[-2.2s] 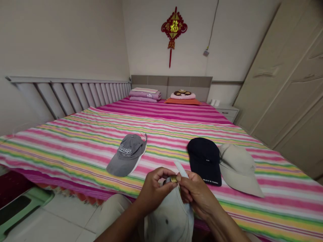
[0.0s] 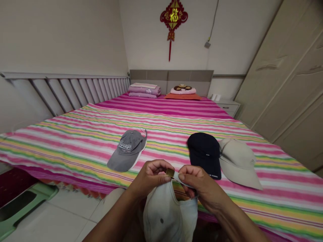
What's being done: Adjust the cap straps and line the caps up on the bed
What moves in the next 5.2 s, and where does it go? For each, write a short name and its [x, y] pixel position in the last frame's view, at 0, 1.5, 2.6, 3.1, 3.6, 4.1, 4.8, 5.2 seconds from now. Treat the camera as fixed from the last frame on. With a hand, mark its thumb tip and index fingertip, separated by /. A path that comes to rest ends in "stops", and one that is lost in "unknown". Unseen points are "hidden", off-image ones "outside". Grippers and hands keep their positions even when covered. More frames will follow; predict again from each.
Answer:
right hand: [177, 173]/[181, 181] [176, 175]/[178, 183] [177, 177]/[182, 179] [177, 175]/[180, 181] [174, 176]/[179, 188] [173, 177]/[177, 186] [178, 178]/[180, 179] [175, 177]/[179, 182]

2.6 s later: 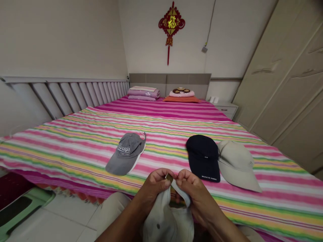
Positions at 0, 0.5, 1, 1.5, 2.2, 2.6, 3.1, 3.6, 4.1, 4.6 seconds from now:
pale blue polo cap: [168, 216] [167, 221] [166, 222] [165, 222] [166, 222] [166, 223] [167, 224] [165, 218] [170, 215] [183, 212]
left hand: [171, 183]/[173, 176] [169, 180]/[171, 172] [167, 181]/[169, 173] [169, 184]/[170, 175] [169, 181]/[168, 177] [169, 186]/[168, 178] [164, 175]/[169, 175] [163, 171]/[161, 177] [160, 167]/[160, 172] [168, 173]/[165, 176]
right hand: [175, 180]/[180, 182] [175, 179]/[178, 184] [172, 180]/[176, 191] [170, 180]/[175, 190] [176, 181]/[178, 182] [173, 180]/[177, 186] [173, 180]/[176, 184] [181, 176]/[175, 186] [186, 179]/[184, 185] [197, 170]/[195, 174]

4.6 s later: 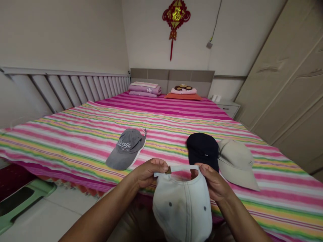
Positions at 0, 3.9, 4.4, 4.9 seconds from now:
pale blue polo cap: [182, 207] hidden [172, 181] [166, 178]

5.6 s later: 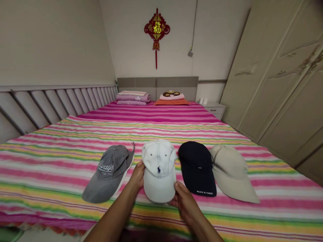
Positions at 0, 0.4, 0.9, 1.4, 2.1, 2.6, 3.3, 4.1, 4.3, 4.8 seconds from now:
pale blue polo cap: [159, 169] [161, 156] [162, 161] [163, 165] [163, 169] [161, 172] [152, 183] stops
left hand: [151, 162]/[151, 161] [156, 154]/[156, 153] [155, 156]/[157, 159] [154, 157]/[155, 160] [164, 184]/[153, 168] [163, 185]/[154, 170] [160, 192]/[154, 176] [135, 209]/[137, 200] [121, 203]/[121, 201] [100, 198]/[99, 201]
right hand: [174, 181]/[171, 183] [171, 172]/[173, 173] [174, 178]/[179, 174] [175, 185]/[179, 181] [177, 188]/[178, 186] [177, 193]/[178, 191] [178, 203]/[178, 193] [171, 223]/[164, 215] [171, 224]/[163, 214] [174, 225]/[163, 214]

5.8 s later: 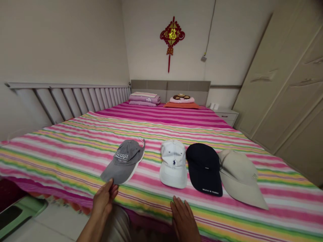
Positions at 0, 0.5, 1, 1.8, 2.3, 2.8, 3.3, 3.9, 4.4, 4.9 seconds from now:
gray cap with white lettering: [124, 161] [120, 149] [134, 155] [165, 211] [175, 204] [178, 214] [175, 225] [171, 234] [171, 237] [169, 234]
left hand: [114, 181]/[112, 182] [112, 167]/[109, 162] [125, 184]/[123, 169] [141, 198]/[148, 200] [145, 188]/[156, 179] [149, 189]/[158, 183] [156, 189]/[163, 183] [167, 194]/[169, 196] [174, 198]/[174, 196] [175, 203]/[172, 188]
right hand: [180, 215]/[170, 203] [180, 214]/[170, 204] [164, 200]/[157, 198] [180, 189]/[172, 182] [200, 186]/[190, 180] [212, 204]/[207, 198] [212, 203]/[205, 209] [203, 196]/[197, 200] [178, 192]/[179, 202] [175, 185]/[180, 196]

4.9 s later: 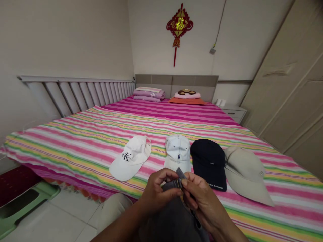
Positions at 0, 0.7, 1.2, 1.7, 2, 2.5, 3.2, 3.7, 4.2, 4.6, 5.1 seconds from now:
gray cap with white lettering: [175, 220] [170, 218] [171, 218] [173, 221] [174, 222] [174, 220] [174, 223] [176, 227] [173, 227] [174, 230] [176, 232]
left hand: [181, 193]/[178, 179] [170, 179]/[172, 173] [174, 182]/[176, 175] [177, 186]/[180, 178] [178, 188]/[179, 176] [174, 179]/[176, 180] [177, 184]/[177, 185] [179, 189]/[177, 193] [180, 192]/[181, 195] [184, 192]/[183, 199] [183, 197]/[185, 200]
right hand: [181, 176]/[186, 187] [180, 178]/[182, 189] [178, 180]/[178, 189] [181, 179]/[186, 183] [181, 182]/[187, 185] [181, 179]/[182, 184] [176, 190]/[175, 183] [181, 186]/[180, 187] [183, 179]/[182, 187] [185, 178]/[184, 189] [185, 181]/[185, 192]

